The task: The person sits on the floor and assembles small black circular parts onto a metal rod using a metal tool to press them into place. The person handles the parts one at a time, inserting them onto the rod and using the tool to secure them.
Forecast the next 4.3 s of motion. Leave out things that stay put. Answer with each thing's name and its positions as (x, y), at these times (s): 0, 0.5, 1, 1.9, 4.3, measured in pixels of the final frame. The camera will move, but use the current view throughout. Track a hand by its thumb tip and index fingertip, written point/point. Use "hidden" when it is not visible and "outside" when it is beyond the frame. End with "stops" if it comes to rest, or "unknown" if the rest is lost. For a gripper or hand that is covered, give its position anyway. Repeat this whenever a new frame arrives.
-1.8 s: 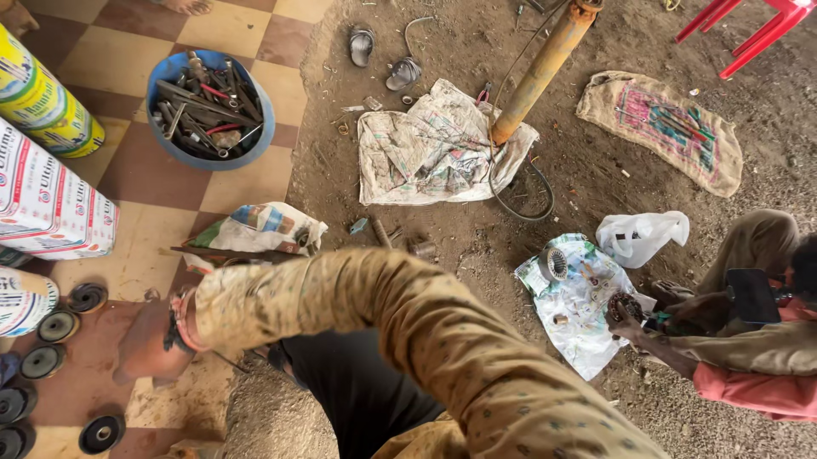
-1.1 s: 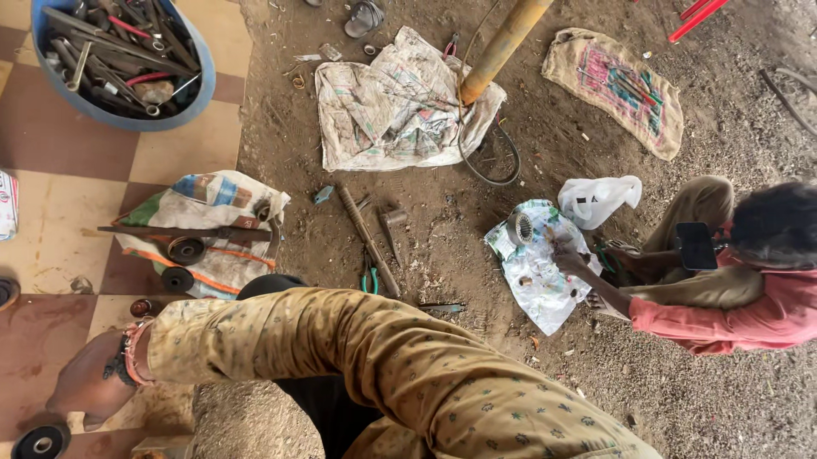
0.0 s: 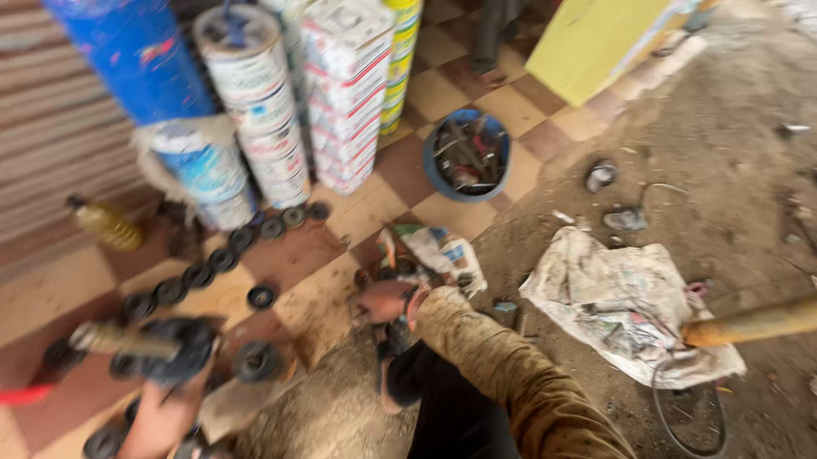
long metal rod: (128, 342) (155, 365) (182, 387) hidden hidden
black round plastic disc: (179, 352) (178, 357) (177, 361) (136, 350) (190, 396)
right hand: (357, 321)/(350, 301) (323, 324)/(315, 303) unknown

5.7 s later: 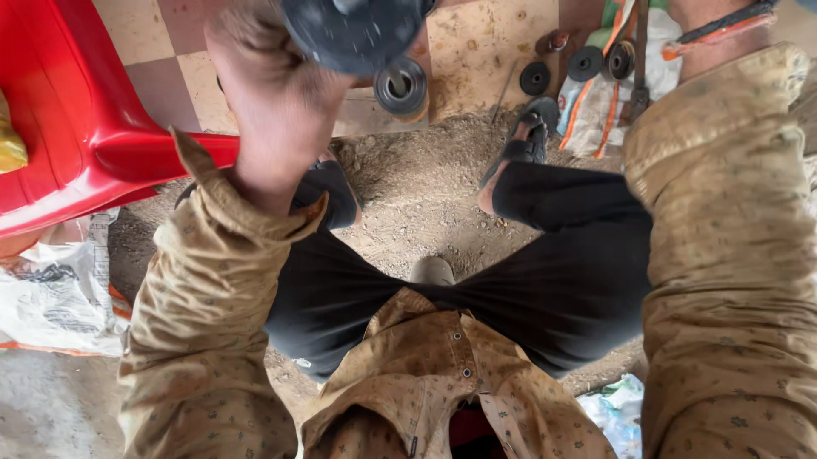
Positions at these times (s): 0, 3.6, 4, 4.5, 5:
long metal rod: (398, 82) (325, 25) (316, 21) (324, 35) (325, 60)
black round plastic disc: (352, 26) hidden hidden outside outside
left hand: (358, 36)/(352, 37) outside outside outside outside
right hand: (570, 5)/outside outside outside outside outside

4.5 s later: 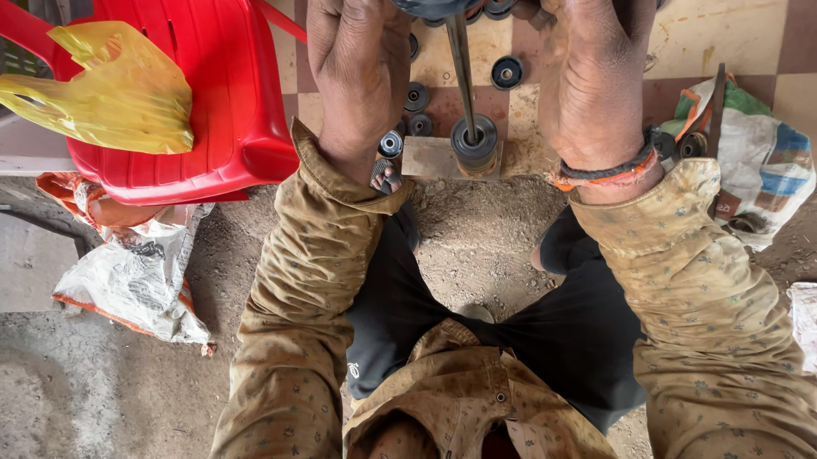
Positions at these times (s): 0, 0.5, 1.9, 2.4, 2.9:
long metal rod: (462, 74) (459, 91) stops
left hand: outside/(380, 18) (387, 2)/outside (386, 24)/(400, 26) (453, 24)/(453, 8) (460, 20)/(465, 4)
right hand: outside (557, 3)/outside (553, 39)/(571, 17) (549, 29)/(567, 10) (533, 19)/(545, 11)

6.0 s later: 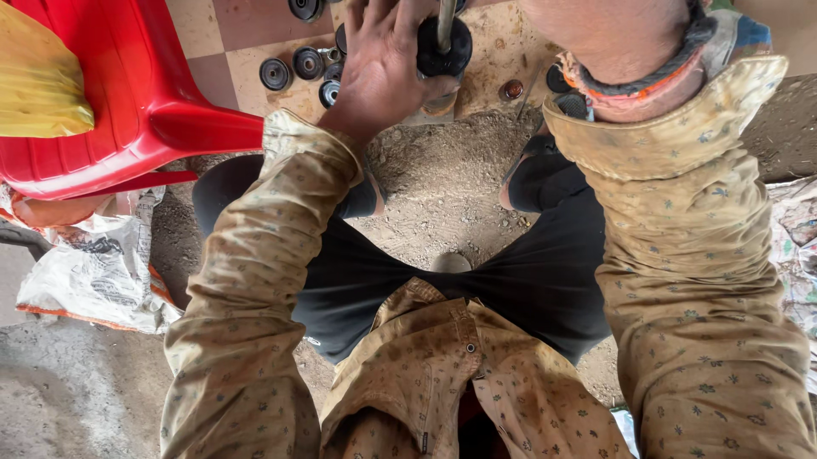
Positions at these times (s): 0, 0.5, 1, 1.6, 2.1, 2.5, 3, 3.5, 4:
long metal rod: hidden (431, 44) (435, 87) (432, 41) (450, 40) (448, 50) (447, 62) (439, 53) (436, 57)
black round plastic disc: (443, 46) (435, 79) (415, 18) (436, 80) (449, 56) (444, 53) (445, 85) stops
left hand: (447, 84)/(436, 0) (448, 107)/(415, 51) (443, 57)/outside (455, 94)/(415, 40) (474, 79)/(415, 8) (465, 90)/(378, 16) (456, 106)/(390, 39) (445, 97)/(436, 77) (444, 93)/(426, 78)

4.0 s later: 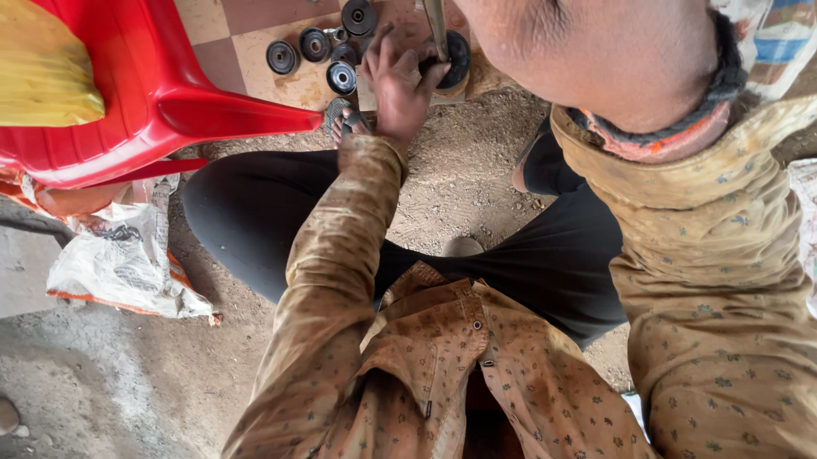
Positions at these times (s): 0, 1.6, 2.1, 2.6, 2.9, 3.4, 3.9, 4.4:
long metal rod: (435, 26) (441, 22) outside (347, 94) (344, 96) (337, 118) (337, 94) (338, 7)
thin flat metal blade: (538, 70) (538, 70) (538, 70) (538, 70) (538, 70) (540, 62) outside (563, 37)
left hand: (448, 67)/(429, 51) (455, 53)/(441, 38) (440, 14)/(442, 2) (434, 43)/(448, 4) (436, 42)/(447, 8) (448, 45)/(451, 16) (453, 48)/(450, 22) (447, 59)/(445, 38)

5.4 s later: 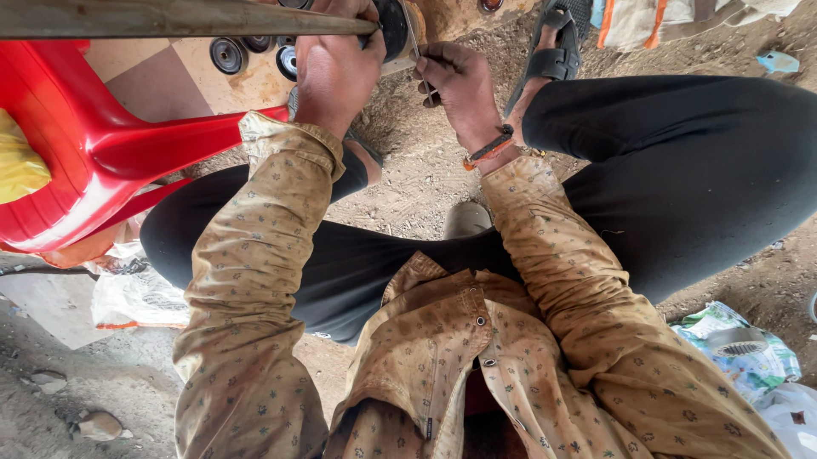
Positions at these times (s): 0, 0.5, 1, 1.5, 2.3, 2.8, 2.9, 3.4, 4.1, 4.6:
long metal rod: (204, 18) (196, 16) (199, 15) (191, 11) outside (190, 15) (197, 9) (260, 9) (232, 6) (279, 12)
thin flat metal blade: (419, 54) (415, 51) (415, 66) (417, 43) (411, 34) (414, 42) (411, 42) (415, 45) (407, 71) (410, 66)
left hand: (379, 29)/(369, 16) (379, 31)/(368, 17) (379, 30)/(365, 12) (378, 26)/(366, 11) (372, 16)/(366, 2) (377, 22)/(368, 8) (375, 21)/(365, 3) (375, 20)/outside (375, 25)/(364, 5) (375, 18)/(365, 7)
right hand: (422, 62)/(415, 55) (420, 61)/(412, 57) (415, 65)/(410, 63) (421, 59)/(414, 54) (413, 61)/(409, 56) (413, 57)/(408, 55) (410, 60)/(406, 57) (414, 57)/(409, 54) (406, 68)/(402, 67) (409, 65)/(404, 67)

